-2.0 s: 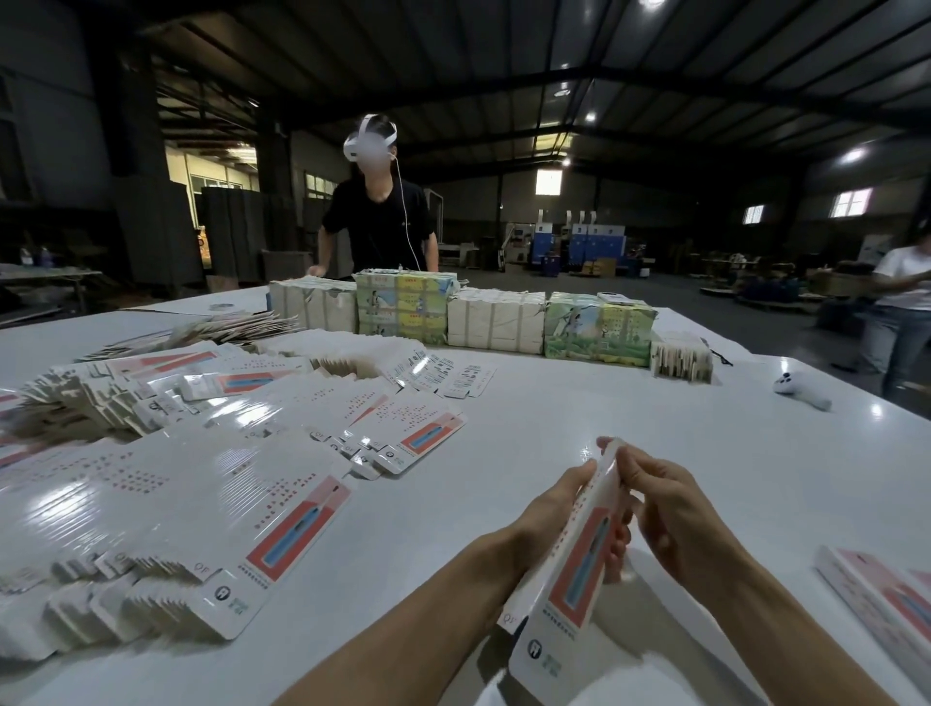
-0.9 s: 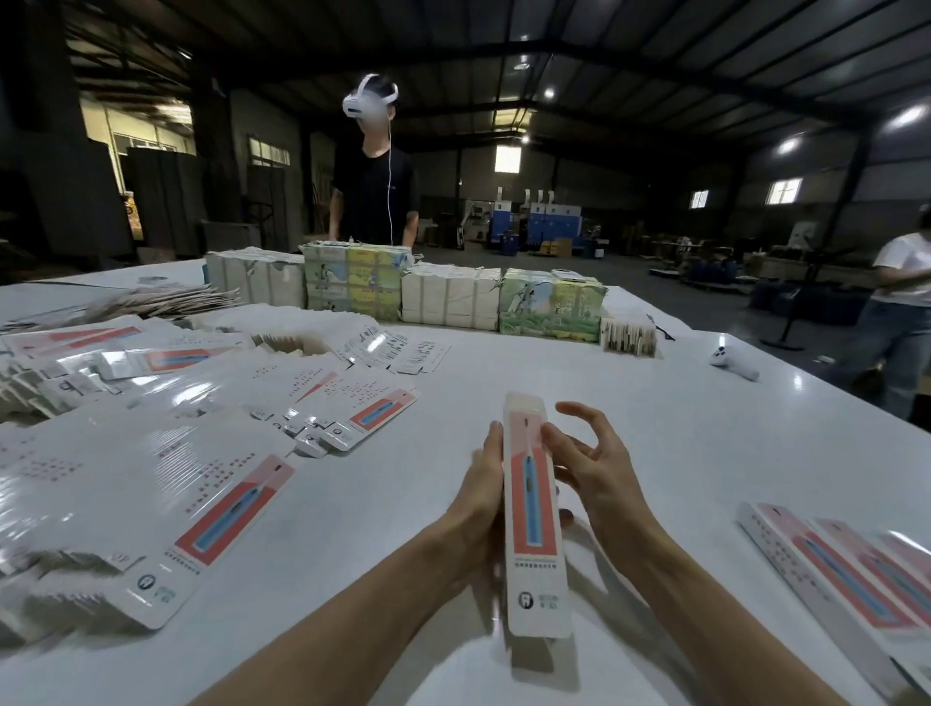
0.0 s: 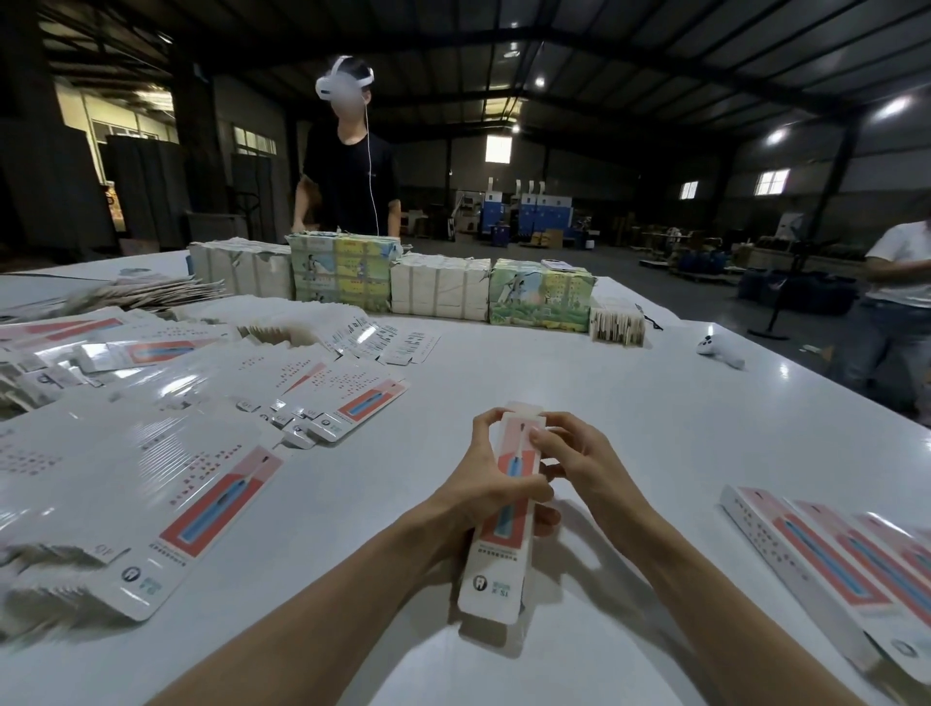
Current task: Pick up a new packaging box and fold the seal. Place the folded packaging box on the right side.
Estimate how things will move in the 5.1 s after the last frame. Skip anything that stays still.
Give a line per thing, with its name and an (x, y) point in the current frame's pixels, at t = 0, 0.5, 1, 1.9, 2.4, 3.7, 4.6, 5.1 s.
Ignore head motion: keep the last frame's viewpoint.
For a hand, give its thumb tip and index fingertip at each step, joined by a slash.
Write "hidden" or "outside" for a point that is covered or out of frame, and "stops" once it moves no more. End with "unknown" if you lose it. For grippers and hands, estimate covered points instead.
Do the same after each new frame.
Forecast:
white and red toothbrush box: (505, 512) (505, 523) (502, 529) (497, 518) (500, 520) (793, 578) (813, 567) (813, 567)
left hand: (554, 487)/(517, 417) (562, 504)/(536, 429) (557, 513)/(537, 430) (546, 502)/(522, 419) (550, 492)/(516, 419) (513, 418)/(532, 432) (450, 448)/(452, 444) (265, 478)/(204, 421)
right hand: (535, 425)/(525, 424) (562, 428)/(551, 421) (554, 429)/(547, 432) (542, 431)/(537, 423) (536, 429)/(530, 426) (740, 544)/(749, 498) (523, 452)/(513, 433) (522, 447)/(506, 434)

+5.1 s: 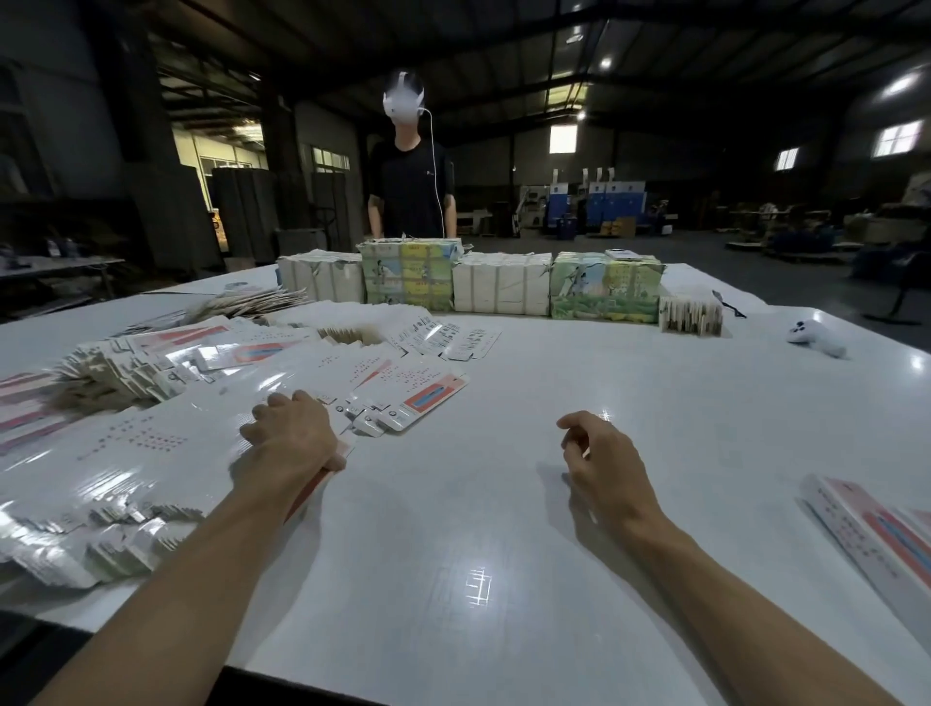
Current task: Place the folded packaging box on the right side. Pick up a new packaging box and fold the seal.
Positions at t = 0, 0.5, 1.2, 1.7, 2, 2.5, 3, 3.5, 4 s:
white and red toothbrush box: (288, 492) (290, 469) (525, 472) (533, 492) (534, 496) (537, 495) (524, 482) (555, 480) (549, 485)
left hand: (341, 461)/(291, 410) (331, 442)/(298, 397) (525, 386)/(553, 419) (526, 403)/(550, 448) (537, 405)/(570, 450) (565, 407)/(592, 457) (536, 400)/(570, 434) (558, 391)/(543, 370) (599, 455)/(556, 384)
right hand: (577, 438)/(561, 425) (579, 446)/(561, 425) (603, 413)/(593, 398) (565, 414)/(560, 410) (572, 408)/(576, 434) (585, 402)/(569, 422) (560, 411)/(568, 395) (579, 400)/(585, 385) (570, 419)/(567, 392)

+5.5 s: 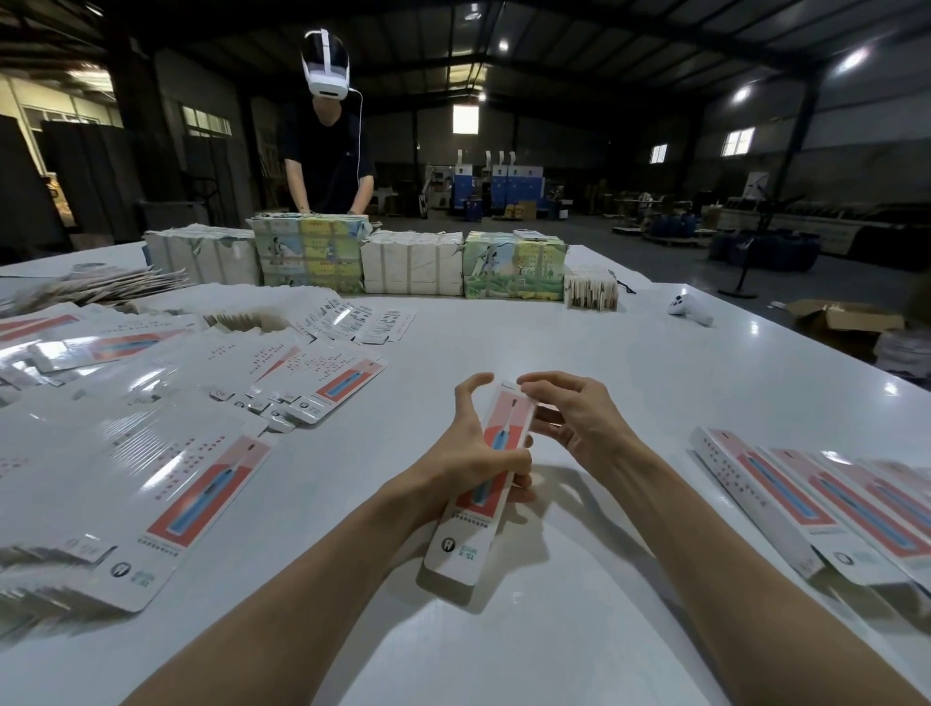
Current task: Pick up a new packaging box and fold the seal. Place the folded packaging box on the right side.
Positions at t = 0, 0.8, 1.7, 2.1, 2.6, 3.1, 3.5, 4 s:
white and red toothbrush box: (483, 482) (471, 475) (479, 439) (514, 417) (747, 498) stops
white and red toothbrush box: (182, 507) (182, 507) (182, 507) (182, 507) (182, 507) (182, 507) (182, 507) (163, 510)
left hand: (534, 463)/(500, 379) (519, 444)/(485, 383) (445, 371)/(447, 384) (462, 365)/(485, 378) (496, 395)/(508, 393) (466, 428)/(481, 416) (302, 454)/(263, 416) (230, 469)/(167, 439)
right hand: (528, 386)/(519, 389) (510, 385)/(505, 386) (473, 412)/(478, 401) (514, 453)/(514, 394) (719, 498)/(717, 447) (535, 408)/(538, 393) (520, 425)/(506, 410) (517, 422)/(501, 405)

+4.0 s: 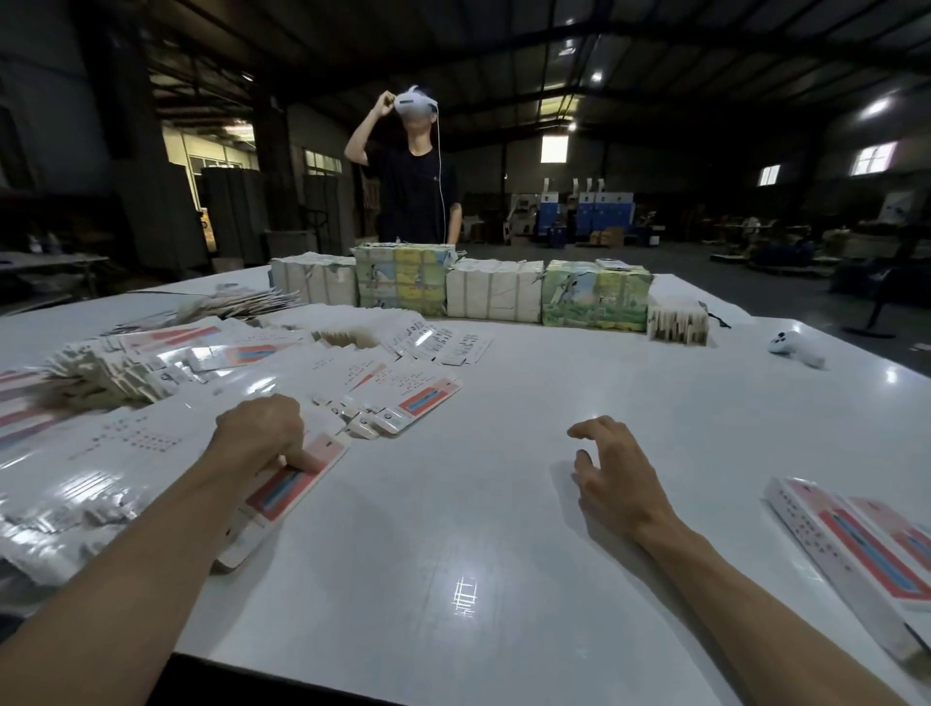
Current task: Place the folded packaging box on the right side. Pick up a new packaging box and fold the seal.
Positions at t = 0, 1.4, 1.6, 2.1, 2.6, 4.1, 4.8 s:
white and red toothbrush box: (276, 491) (552, 483) (545, 479) (543, 478) (540, 489) (548, 489) (553, 501)
left hand: (325, 466)/(280, 434) (558, 414)/(570, 445) (534, 403)/(569, 439) (543, 408)/(583, 450) (562, 407)/(590, 463) (595, 470)/(558, 402) (605, 487)/(578, 420)
right hand: (585, 452)/(570, 433) (585, 419)/(579, 405) (578, 418)/(576, 407) (579, 415)/(581, 418) (588, 402)/(576, 420) (570, 421)/(569, 410) (605, 420)/(596, 411)

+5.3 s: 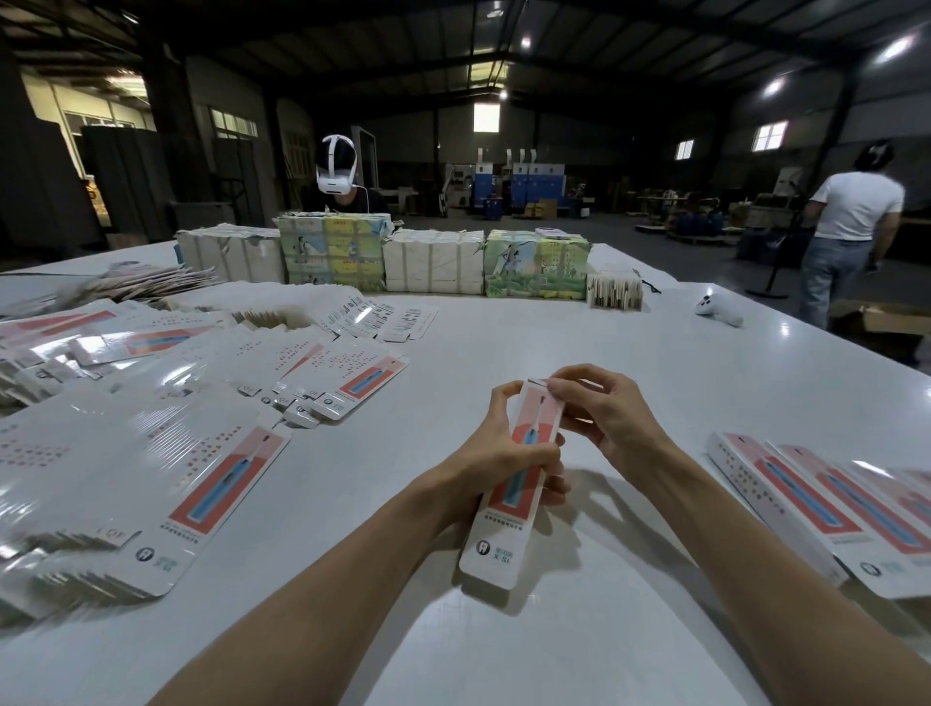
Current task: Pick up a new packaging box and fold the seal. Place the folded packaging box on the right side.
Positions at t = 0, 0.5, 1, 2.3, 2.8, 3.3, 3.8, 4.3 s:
white and red toothbrush box: (515, 480) (515, 486) (516, 488) (506, 481) (520, 464) (526, 416) (732, 487) (760, 512)
left hand: (565, 465)/(535, 394) (571, 463)/(541, 376) (571, 468)/(546, 387) (556, 450)/(525, 388) (545, 431)/(498, 384) (499, 369)/(534, 388) (521, 392)/(542, 399) (521, 432)/(539, 424)
right hand: (550, 381)/(550, 387) (562, 386)/(547, 383) (564, 396)/(550, 394) (544, 393)/(536, 392) (534, 392)/(535, 376) (513, 442)/(536, 421) (719, 503)/(732, 489) (563, 406)/(573, 403)

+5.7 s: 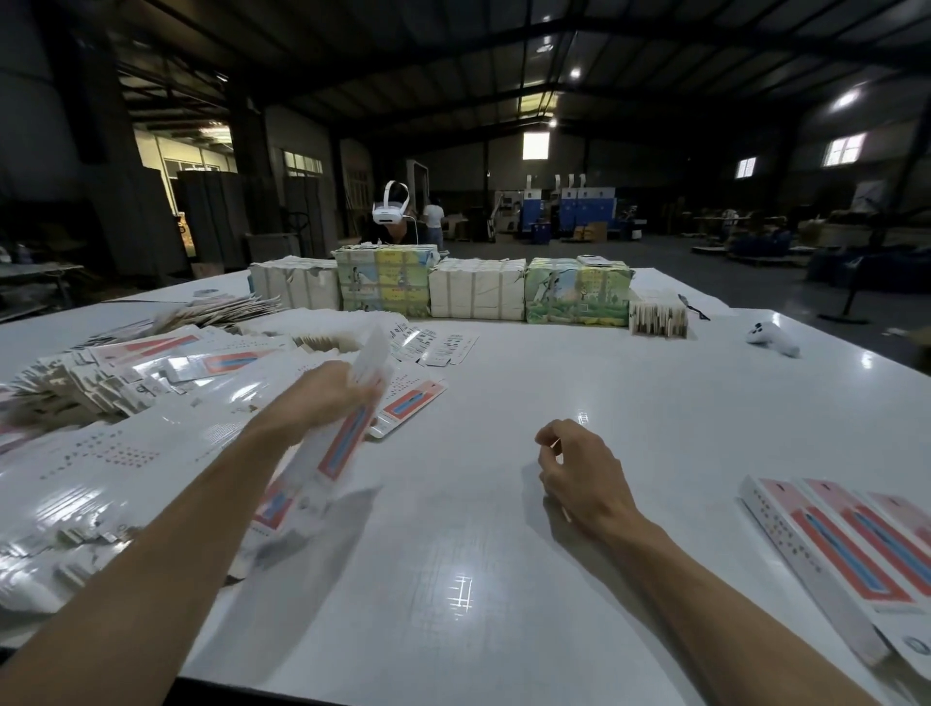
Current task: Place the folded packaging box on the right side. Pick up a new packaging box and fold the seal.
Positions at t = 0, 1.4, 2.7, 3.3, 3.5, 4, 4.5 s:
white and red toothbrush box: (335, 434) (528, 495) (543, 478) (524, 490) (529, 496) (525, 500) (526, 503)
left hand: (385, 385)/(370, 398) (535, 409)/(574, 455) (584, 442)/(530, 383) (570, 467)/(539, 407) (572, 477)/(554, 414) (575, 479)/(555, 417) (579, 486)/(555, 403)
right hand: (550, 447)/(541, 441) (567, 398)/(559, 428) (558, 398)/(557, 379) (572, 399)/(569, 395) (579, 414)/(569, 409) (578, 393)/(569, 412) (578, 415)/(563, 415)

